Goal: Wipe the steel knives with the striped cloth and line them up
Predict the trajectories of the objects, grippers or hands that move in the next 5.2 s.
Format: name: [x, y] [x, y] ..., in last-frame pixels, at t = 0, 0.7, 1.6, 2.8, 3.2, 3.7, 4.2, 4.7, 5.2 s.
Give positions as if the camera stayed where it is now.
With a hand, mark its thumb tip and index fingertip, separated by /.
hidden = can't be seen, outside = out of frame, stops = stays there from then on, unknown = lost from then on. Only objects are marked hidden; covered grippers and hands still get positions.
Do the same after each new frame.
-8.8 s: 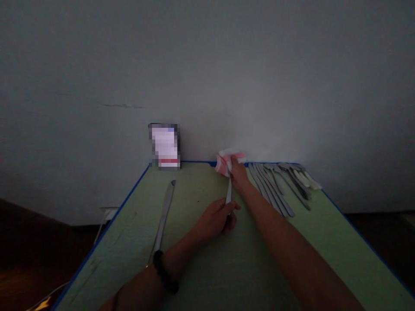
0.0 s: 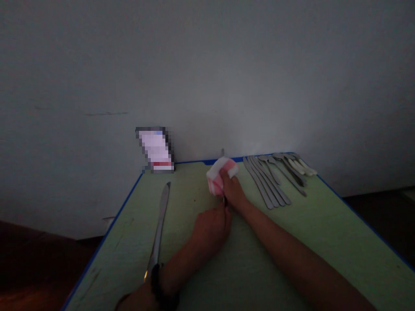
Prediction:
pink and white striped cloth: [220, 174] [225, 167] [227, 187] [233, 175] [272, 148] [257, 136] [235, 154] [228, 171] [222, 188]
steel table knife: [224, 195] [231, 196] [229, 180] [232, 194] [254, 193] [245, 178] [242, 185] [240, 168] [202, 157]
left hand: [228, 213]/[226, 218] [237, 227]/[233, 232] [223, 205]/[224, 219] [236, 216]/[231, 229] [243, 237]/[235, 246] [237, 219]/[233, 236] [237, 217]/[234, 228] [210, 166]/[210, 164] [183, 136]/[183, 136]
right hand: [223, 170]/[219, 181] [224, 161]/[223, 172] [225, 190]/[218, 189] [234, 174]/[231, 180] [270, 143]/[266, 150] [269, 133]/[253, 143] [245, 148]/[241, 166] [232, 165]/[228, 171] [226, 181]/[224, 190]

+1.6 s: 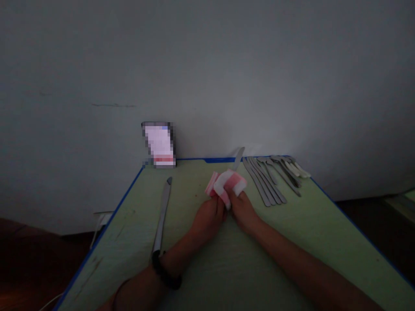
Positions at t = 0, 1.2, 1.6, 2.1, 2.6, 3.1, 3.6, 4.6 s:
pink and white striped cloth: [226, 185] [232, 174] [270, 150] [258, 137] [235, 153] [228, 169] [222, 186] [219, 217]
steel table knife: [230, 177] [233, 191] [254, 190] [245, 176] [243, 181] [244, 165] [211, 152] hidden
left hand: [223, 201]/[224, 214] [236, 210]/[231, 223] [242, 231]/[234, 239] [238, 213]/[233, 229] [238, 211]/[234, 222] [216, 162]/[215, 160] [195, 132]/[194, 132] unknown
right hand: [226, 186]/[219, 186] [235, 171]/[232, 178] [270, 145]/[266, 151] [272, 135]/[256, 143] [249, 147]/[243, 164] [237, 161]/[232, 168] [232, 176]/[228, 185] [243, 211]/[235, 196]

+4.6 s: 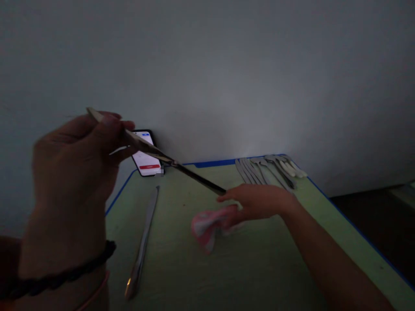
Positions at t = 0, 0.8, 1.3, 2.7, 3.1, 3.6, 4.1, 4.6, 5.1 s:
pink and white striped cloth: [211, 225] [204, 206] stops
steel table knife: hidden [262, 170] [258, 179] [261, 179] [260, 178] [262, 179] [257, 181] stops
row of steel table knives: [251, 175] [251, 175] [251, 175] [251, 175] [269, 182] [270, 183] [269, 184] [267, 184] [265, 184]
right hand: [229, 224]/[223, 205] [271, 181]/[268, 170] [264, 189]/[262, 179] [276, 193]/[269, 187] [274, 192]/[267, 187] [270, 192]/[266, 189] [263, 192]/[259, 184] [267, 195]/[263, 191] [265, 198]/[265, 199]

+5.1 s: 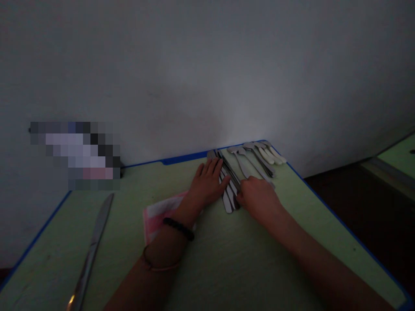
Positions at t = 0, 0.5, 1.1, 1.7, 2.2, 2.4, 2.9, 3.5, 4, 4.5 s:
row of steel table knives: [227, 187] [226, 186] [225, 186] [222, 185] [221, 184] [222, 185] [221, 184] [223, 184] [225, 184] [213, 190]
left hand: [229, 177]/[222, 162] [231, 177]/[221, 161] [229, 175]/[220, 160] [220, 174]/[215, 160] [219, 174]/[210, 159] [222, 176]/[219, 161] [222, 176]/[213, 161] unknown
right hand: [241, 193]/[242, 193] [241, 191]/[238, 188] [238, 189]/[232, 181] [236, 190]/[234, 181] [236, 189]/[234, 180] [239, 189]/[236, 179] [236, 191]/[233, 178] [242, 189]/[236, 179] [243, 188]/[239, 180] [235, 188]/[228, 175]

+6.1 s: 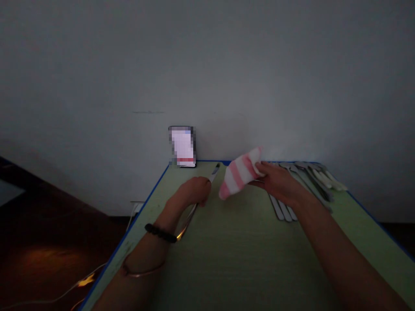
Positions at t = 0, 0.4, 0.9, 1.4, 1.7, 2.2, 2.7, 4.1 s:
pink and white striped cloth: [241, 173] [247, 167] [249, 164] [286, 153] [243, 163] [280, 152] hidden [291, 147]
steel table knife: [198, 200] [230, 184] [252, 180] [278, 179] [258, 165] [271, 168] [282, 170] [260, 168]
left hand: [209, 190]/[207, 196] [234, 187]/[233, 187] [244, 199]/[251, 186] [267, 208]/[279, 214] [249, 188]/[248, 198] [240, 188]/[245, 181] [243, 205]/[246, 212] [228, 189]/[227, 200]
right hand: [254, 166]/[249, 168] [254, 161]/[247, 166] [258, 159]/[251, 160] [288, 146]/[278, 147] [247, 166]/[247, 179] [292, 146]/[284, 145] unknown

